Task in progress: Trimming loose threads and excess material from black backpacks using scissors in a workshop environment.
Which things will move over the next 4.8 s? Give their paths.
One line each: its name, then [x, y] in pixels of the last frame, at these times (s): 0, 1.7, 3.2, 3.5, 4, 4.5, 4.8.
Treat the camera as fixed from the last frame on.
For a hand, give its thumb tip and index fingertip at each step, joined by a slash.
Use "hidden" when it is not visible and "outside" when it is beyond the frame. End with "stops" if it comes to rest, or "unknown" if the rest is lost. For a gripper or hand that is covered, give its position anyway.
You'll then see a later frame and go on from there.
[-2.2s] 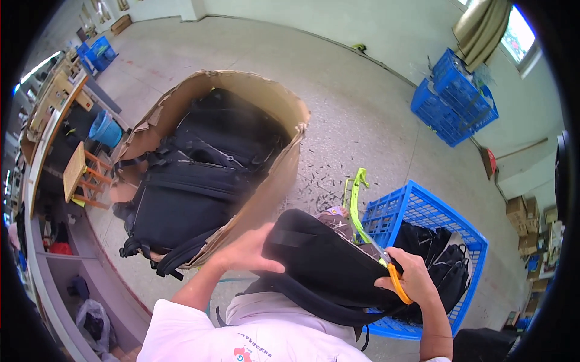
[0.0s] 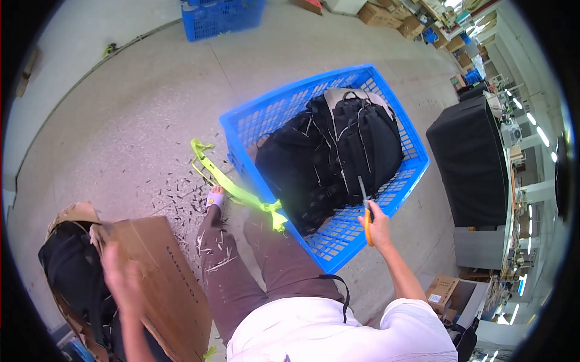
orange-handled scissors: [366, 212] [336, 177] [324, 274] [351, 297] [345, 293] [340, 286] [320, 281]
black backpack: [295, 176] [299, 147] [220, 285] [217, 273] [205, 284] [220, 284] [216, 288]
left hand: [135, 258]/[120, 237] [204, 215]/[194, 207] [120, 252]/[119, 240] [134, 249]/[126, 225] [118, 267]/[111, 244] [130, 271]/[122, 250] [132, 280]/[121, 262]
right hand: [363, 221]/[371, 205] [332, 179]/[338, 159] [318, 294]/[309, 263] [336, 302]/[340, 281] [340, 322]/[336, 281] [337, 316]/[327, 273] [324, 316]/[310, 272]

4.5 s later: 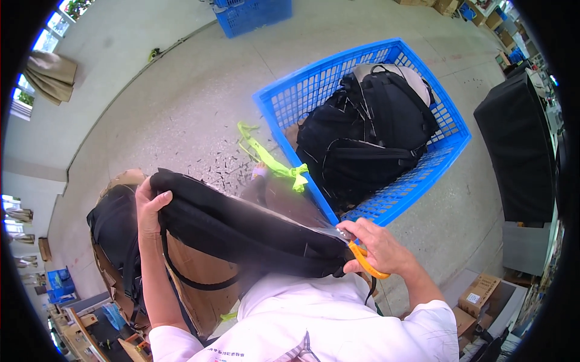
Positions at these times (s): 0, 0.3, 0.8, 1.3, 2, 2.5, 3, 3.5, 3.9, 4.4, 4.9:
orange-handled scissors: [351, 243] [330, 232] [318, 234] [311, 231] [297, 234] [292, 232] [284, 231] [275, 227] [269, 227] [263, 225] [254, 225]
black backpack: [249, 231] [243, 232] [239, 242] [238, 245] [236, 249] [233, 251] [230, 252] [226, 251] [223, 254] stops
left hand: [170, 194]/[169, 181] [169, 200]/[165, 188] [170, 220]/[164, 211] unknown
right hand: [341, 275]/[342, 228] [326, 269]/[324, 222] [316, 266]/[318, 231] [315, 267]/[312, 223] [298, 263]/[300, 229] [295, 263]/[296, 228] [286, 259]/[286, 225] [278, 254]/[278, 222] [270, 248]/[273, 221] [264, 248]/[266, 219] [257, 248]/[257, 218]

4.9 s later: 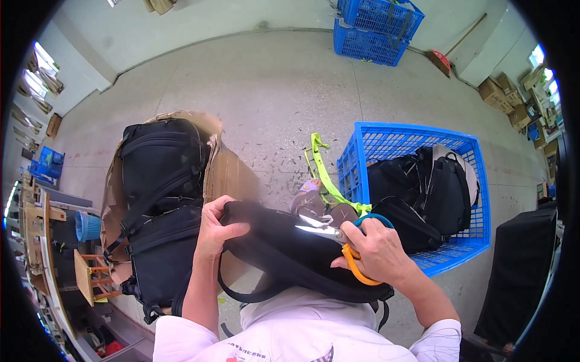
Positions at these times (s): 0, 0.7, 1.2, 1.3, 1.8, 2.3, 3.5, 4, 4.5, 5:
orange-handled scissors: [343, 239] [339, 241] [356, 234] [356, 226] [354, 217] [364, 211] [411, 195] [412, 190] [366, 265] [408, 265]
black backpack: [295, 253] [294, 257] [301, 250] [306, 249] [312, 249] [317, 247] [379, 258] [367, 230] [297, 192] [332, 243]
left hand: [249, 228]/[243, 211] [250, 234]/[243, 215] [265, 214]/[260, 199] [273, 212]/[270, 196] [292, 208]/[290, 195] [305, 204]/[306, 190] [367, 194]/[365, 181] [261, 166]/[255, 140] [264, 116]/[261, 89] [356, 225]/[355, 213]
right hand: [334, 259]/[350, 234] [330, 264]/[343, 238] [339, 258]/[350, 222] [341, 255]/[353, 213] [340, 246]/[353, 206] [355, 232]/[369, 204] [397, 218]/[414, 187] [393, 201]/[411, 160] [352, 258]/[374, 236] [388, 285]/[408, 251]

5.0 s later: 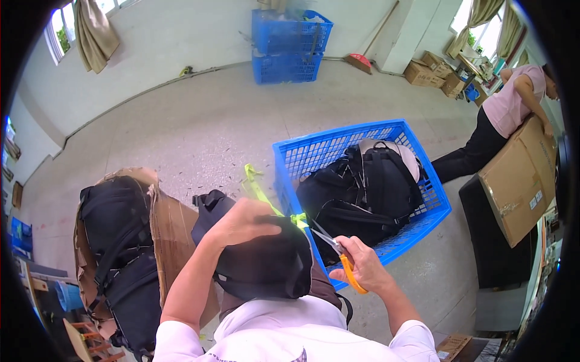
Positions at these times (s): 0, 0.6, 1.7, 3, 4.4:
orange-handled scissors: [341, 253] [322, 242] [310, 216] [314, 226] [258, 208]
black backpack: [258, 252] [253, 252] [252, 248] [243, 253] [272, 257]
left hand: [275, 230]/[272, 221] [284, 238]/[273, 229] [289, 232]/[281, 225] [179, 217]/[172, 210] [227, 227]/[213, 206]
right hand: [327, 277]/[337, 241] [313, 263]/[320, 234] [298, 240]/[299, 211] [317, 263]/[313, 218] [263, 234]/[257, 194]

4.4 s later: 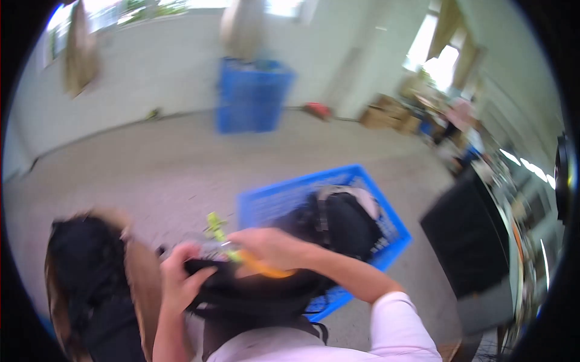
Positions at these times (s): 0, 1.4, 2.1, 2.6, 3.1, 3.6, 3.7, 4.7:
orange-handled scissors: [237, 252] [184, 169] [329, 258] [319, 259] [317, 236] [315, 268] [313, 269] [323, 300]
black backpack: [254, 294] [68, 246] [85, 252] stops
black backpack: [319, 259] [319, 259] [319, 259] [309, 264] [308, 218] [234, 279] [234, 282] [219, 294]
left hand: [210, 270]/[197, 251] [61, 310]/[61, 309] [172, 280]/[160, 262] [227, 312]/[217, 294] [277, 216]/[259, 163] [138, 217]/[138, 208] [143, 224]/[143, 215] [159, 243]/[162, 228]
right hand: [244, 275]/[236, 240] [163, 195]/[168, 150] [328, 265]/[330, 253] [319, 261]/[318, 257] [317, 242]/[319, 223] [302, 284]/[304, 257] [299, 285]/[301, 259] [320, 324]/[317, 295]

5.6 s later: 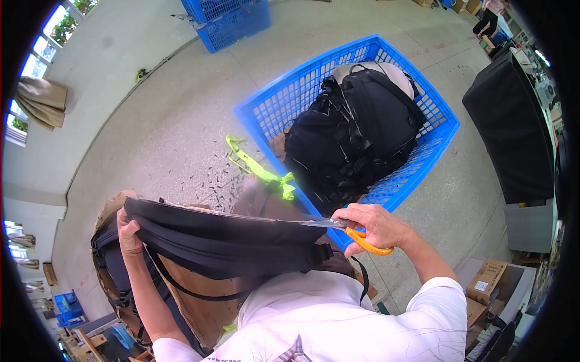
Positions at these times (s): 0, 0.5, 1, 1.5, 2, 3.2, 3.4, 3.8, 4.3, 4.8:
orange-handled scissors: [345, 227] [347, 235] [350, 233] [310, 218] [305, 224] [281, 230] [282, 231] [275, 233] [270, 233] [269, 233]
black backpack: [227, 243] [230, 242] [233, 241] [233, 239] [230, 242] [234, 248] [235, 249] [234, 251] stops
left hand: [138, 224]/[140, 208] [141, 220]/[144, 202] [144, 222]/[149, 205] [158, 225]/[155, 209] [157, 231]/[153, 216] [169, 239]/[164, 221] [170, 240]/[165, 222] [173, 241]/[168, 225] [175, 242]/[170, 226] [181, 242]/[178, 225]
right hand: [343, 262]/[337, 220] [344, 264]/[336, 232] [349, 262]/[342, 227] [312, 259]/[304, 206] [305, 260]/[303, 218] [280, 261]/[279, 224] [283, 264]/[282, 227] [276, 266]/[276, 227] [270, 266]/[269, 227] [270, 267]/[270, 229]

